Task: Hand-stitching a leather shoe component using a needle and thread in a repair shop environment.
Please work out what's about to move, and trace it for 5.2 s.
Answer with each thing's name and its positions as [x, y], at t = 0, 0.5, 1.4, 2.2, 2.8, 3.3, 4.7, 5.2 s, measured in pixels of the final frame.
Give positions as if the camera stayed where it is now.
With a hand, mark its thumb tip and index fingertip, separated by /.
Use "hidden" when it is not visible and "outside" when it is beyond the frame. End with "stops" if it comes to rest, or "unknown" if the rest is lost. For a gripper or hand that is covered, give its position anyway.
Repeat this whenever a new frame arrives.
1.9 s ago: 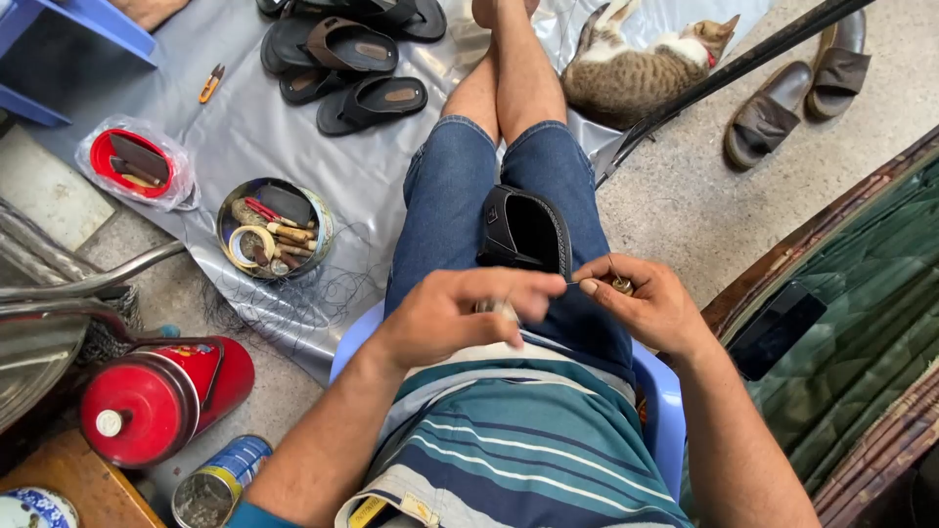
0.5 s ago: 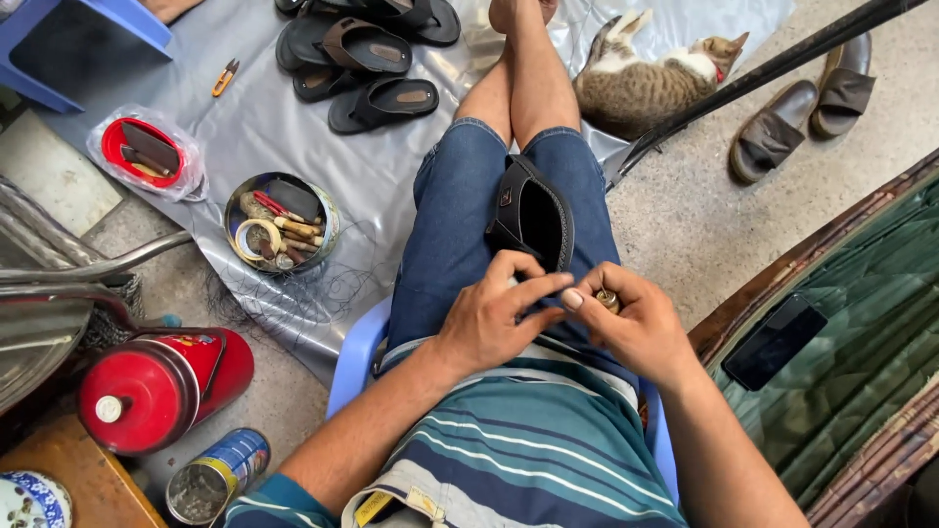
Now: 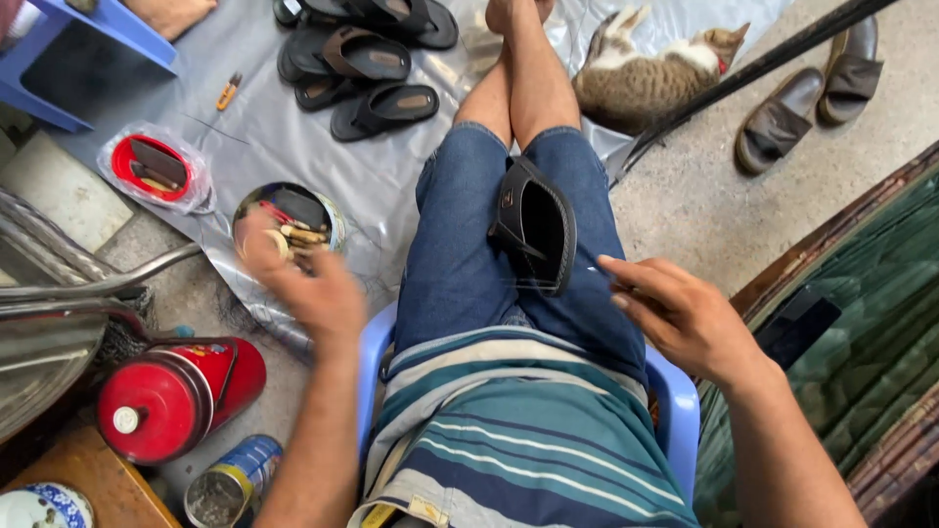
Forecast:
wooden-handled stitching awl: [624, 286] [595, 294] hidden [599, 284] [598, 272] [590, 280] [598, 294] [607, 290]
thin sewing thread: [506, 282] [431, 288] [435, 290] [440, 287] [551, 282] [560, 277] [542, 285] [602, 276]
left hand: [310, 245]/[261, 217] [552, 292]/[553, 282] [557, 293]/[560, 287] [569, 286]/[574, 283] [519, 295]/[521, 293] [554, 286]/[574, 252] [535, 298]/[544, 241] [517, 269]/[527, 259]
right hand: [614, 298]/[604, 262] [600, 306]/[576, 284] [607, 306]/[577, 284] [609, 295]/[587, 282] [607, 280]/[589, 270] [596, 292]/[581, 274] [562, 291]/[553, 275] outside

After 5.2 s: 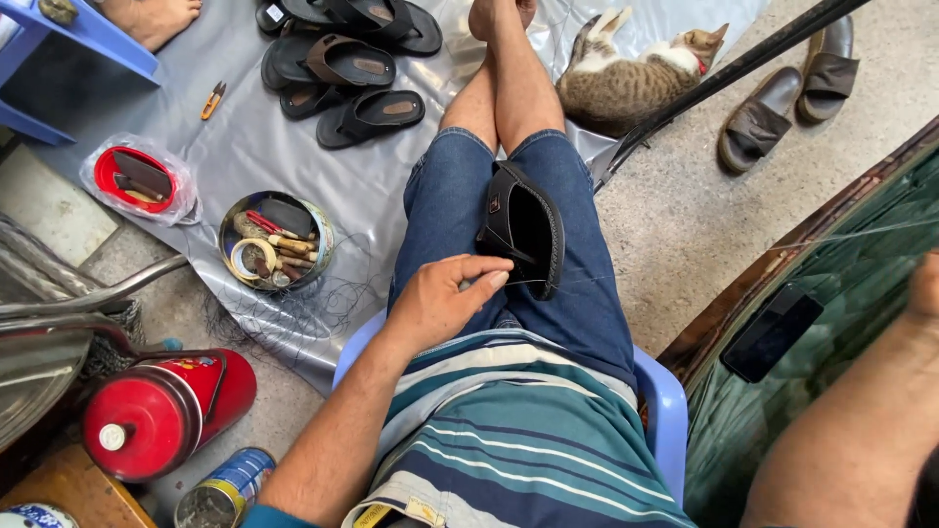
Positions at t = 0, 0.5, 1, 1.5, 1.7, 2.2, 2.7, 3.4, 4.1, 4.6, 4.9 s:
wooden-handled stitching awl: [591, 292] [599, 288] [612, 292] [625, 289] [631, 255] [588, 293] [587, 294] [587, 289] [611, 291] [629, 293] [642, 295]
thin sewing thread: [587, 279] [541, 288] [553, 287] [566, 293] [529, 269] [527, 283] [438, 269] [441, 269] [440, 260] [442, 263] [595, 277]
left hand: [501, 275]/[511, 265] [501, 305]/[510, 305] [541, 308]/[543, 263] [550, 301]/[556, 258] [472, 259]/[495, 235] [513, 288]/[523, 262] [552, 293]/[551, 286] [563, 291]/[566, 283] [552, 270]/[558, 258] [558, 284]/[585, 262] [542, 279]/[574, 260]
right hand: outside [569, 288]/[569, 281] [578, 293]/[573, 288] [585, 291]/[589, 299] [623, 260]/[605, 250] [594, 304]/[570, 280] [598, 307]/[569, 285] [595, 300]/[576, 286] [598, 298]/[575, 279] [614, 322]/[580, 285] [606, 316]/[598, 267]

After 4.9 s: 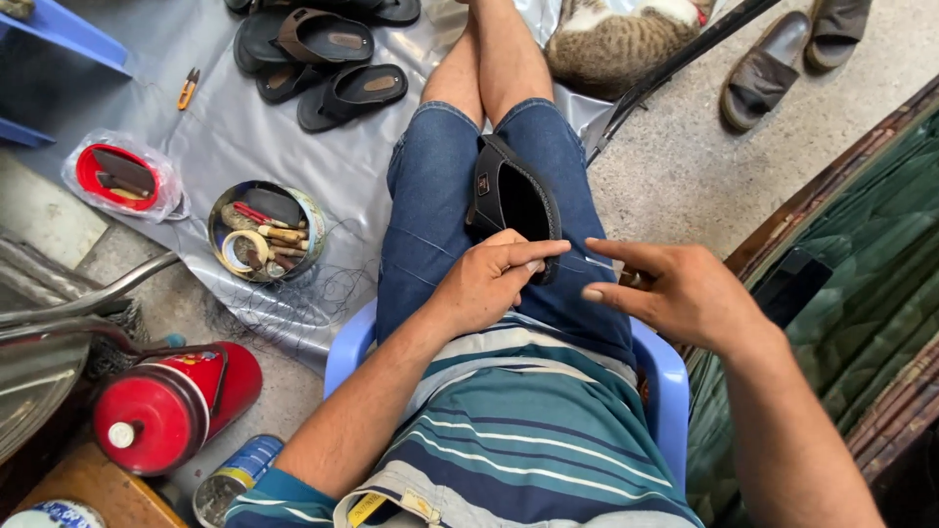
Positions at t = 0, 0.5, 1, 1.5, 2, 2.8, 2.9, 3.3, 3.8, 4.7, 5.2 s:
wooden-handled stitching awl: [634, 274] [610, 281] [646, 236] [721, 228] [584, 269] [605, 264] [602, 268] [604, 272] [595, 260] [570, 270] [575, 266]
thin sewing thread: [584, 258] [562, 266] [554, 264] [579, 259] [530, 265] [538, 261] [546, 271] [542, 269] [491, 254] [421, 248] [433, 252]
left hand: [529, 263]/[562, 241] [519, 294]/[528, 240] [514, 257]/[521, 241] [548, 285]/[540, 219] [526, 291]/[532, 226] [528, 287]/[530, 239] [536, 277]/[536, 245] [530, 273]/[534, 230] [321, 193]/[297, 167] [537, 272]/[535, 262] [553, 273]/[555, 264]
right hand: [597, 299]/[587, 247] [585, 263]/[571, 274] [624, 233]/[633, 227] [705, 214]/[702, 164] [549, 268]/[551, 266] [566, 272]/[565, 272] [564, 276]/[563, 275] [565, 276]/[566, 279] [583, 273]/[558, 237] [586, 276]/[553, 258] [595, 286]/[565, 262]

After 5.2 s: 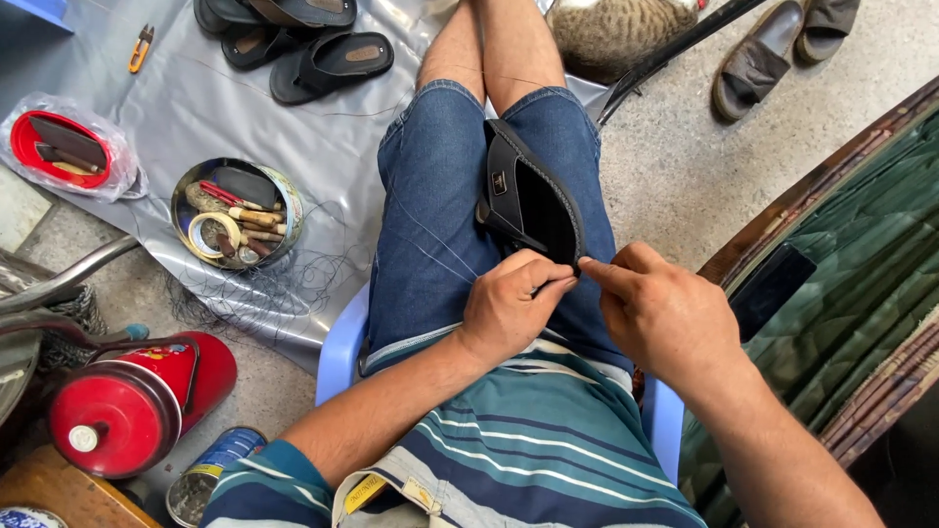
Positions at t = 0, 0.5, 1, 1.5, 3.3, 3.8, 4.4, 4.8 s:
wooden-handled stitching awl: [596, 273] [601, 270] [592, 271] [583, 273] hidden [615, 264] [623, 270] [634, 273]
thin sewing thread: [443, 252] [441, 246] [540, 283] [437, 227] [586, 262] [538, 273] [565, 271] [569, 269]
left hand: [571, 277]/[573, 268] [573, 272]/[576, 266] [517, 294]/[515, 290] [554, 279]/[567, 239] [505, 279]/[519, 262] [498, 307]/[515, 323] [545, 274]/[547, 249] [529, 261]/[539, 227]
right hand: [615, 292]/[583, 266] [609, 274]/[584, 263] [601, 283]/[580, 270] [596, 290]/[577, 271] [936, 174]/[914, 131] [575, 263]/[576, 259] [581, 271]/[578, 264] [597, 275]/[596, 280]

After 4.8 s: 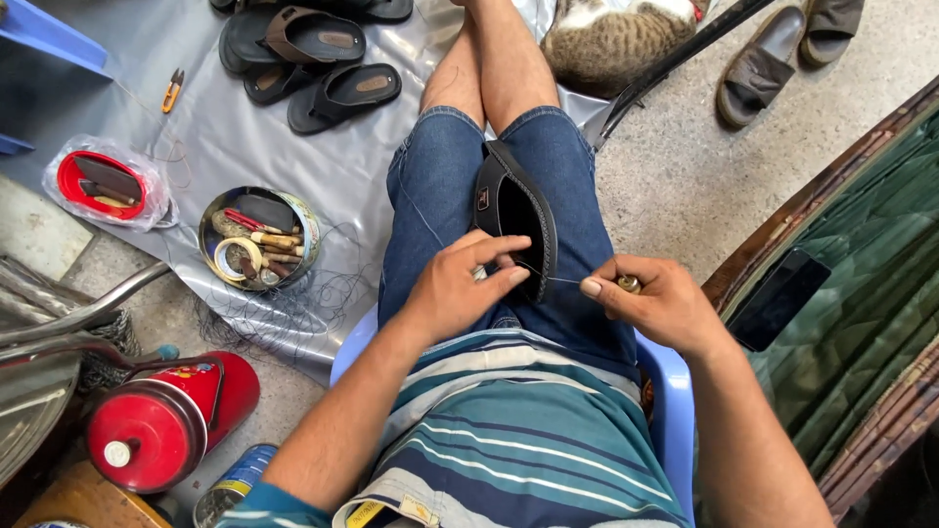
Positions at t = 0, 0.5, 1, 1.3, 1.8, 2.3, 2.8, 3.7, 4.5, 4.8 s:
black leather sandal: [515, 211] [512, 220] [510, 211] [514, 211] [521, 213] [519, 210] [518, 207] [524, 219] [528, 226] [520, 222]
wooden-handled stitching awl: [627, 282] [641, 243] [583, 285] [582, 281] [586, 281] [593, 278] [608, 286] [586, 335] [586, 335] [547, 306]
thin sewing thread: [560, 280] [457, 253] [417, 276] [422, 268] [429, 275] [434, 275] [437, 276] [436, 276] [442, 279] [434, 279]
left hand: [521, 274]/[529, 240] [277, 191]/[284, 191] [539, 299]/[538, 270] [549, 288]/[542, 271] [557, 288]/[553, 278] [568, 285]/[567, 280] [565, 286]/[566, 277] [541, 315]/[528, 303] [527, 313]/[528, 304] [514, 316]/[517, 308]
right hand: [588, 285]/[588, 290] [644, 247]/[615, 222] [586, 290]/[557, 274] [592, 286]/[560, 269] [602, 292]/[570, 276] [603, 290]/[579, 274] [585, 284]/[575, 273] [749, 286]/[831, 290] [628, 287]/[632, 252] [546, 334]/[552, 311]

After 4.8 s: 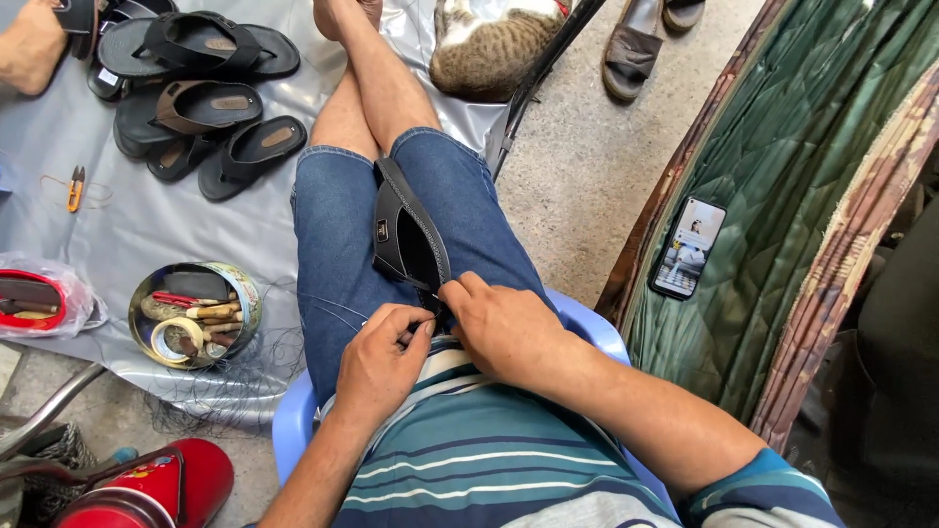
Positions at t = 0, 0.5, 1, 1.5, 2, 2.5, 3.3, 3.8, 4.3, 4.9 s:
wooden-handled stitching awl: [452, 308] [458, 299] [463, 288] [538, 273] [498, 287] [447, 311] [488, 291] [495, 288] [499, 291] [484, 293]
thin sewing thread: [339, 309] [379, 298] [419, 286] [484, 268] [450, 296] [423, 312] [430, 301] [440, 298] [452, 294] [388, 290]
left hand: [428, 326]/[430, 317] [411, 337]/[415, 333] [420, 293]/[412, 266] [442, 283]/[460, 256] [434, 328]/[424, 271] [420, 317]/[414, 270] [396, 328]/[409, 318] [430, 332]/[422, 285] [431, 290]/[436, 277] [195, 287]/[131, 275]
right hand: [461, 335]/[463, 311] [479, 310]/[463, 302] [476, 303]/[459, 284] [541, 287]/[511, 258] [470, 296]/[468, 292] [429, 318]/[420, 307] [464, 296]/[462, 287] [468, 292]/[461, 287] [469, 294]/[464, 290] [484, 299]/[461, 283]

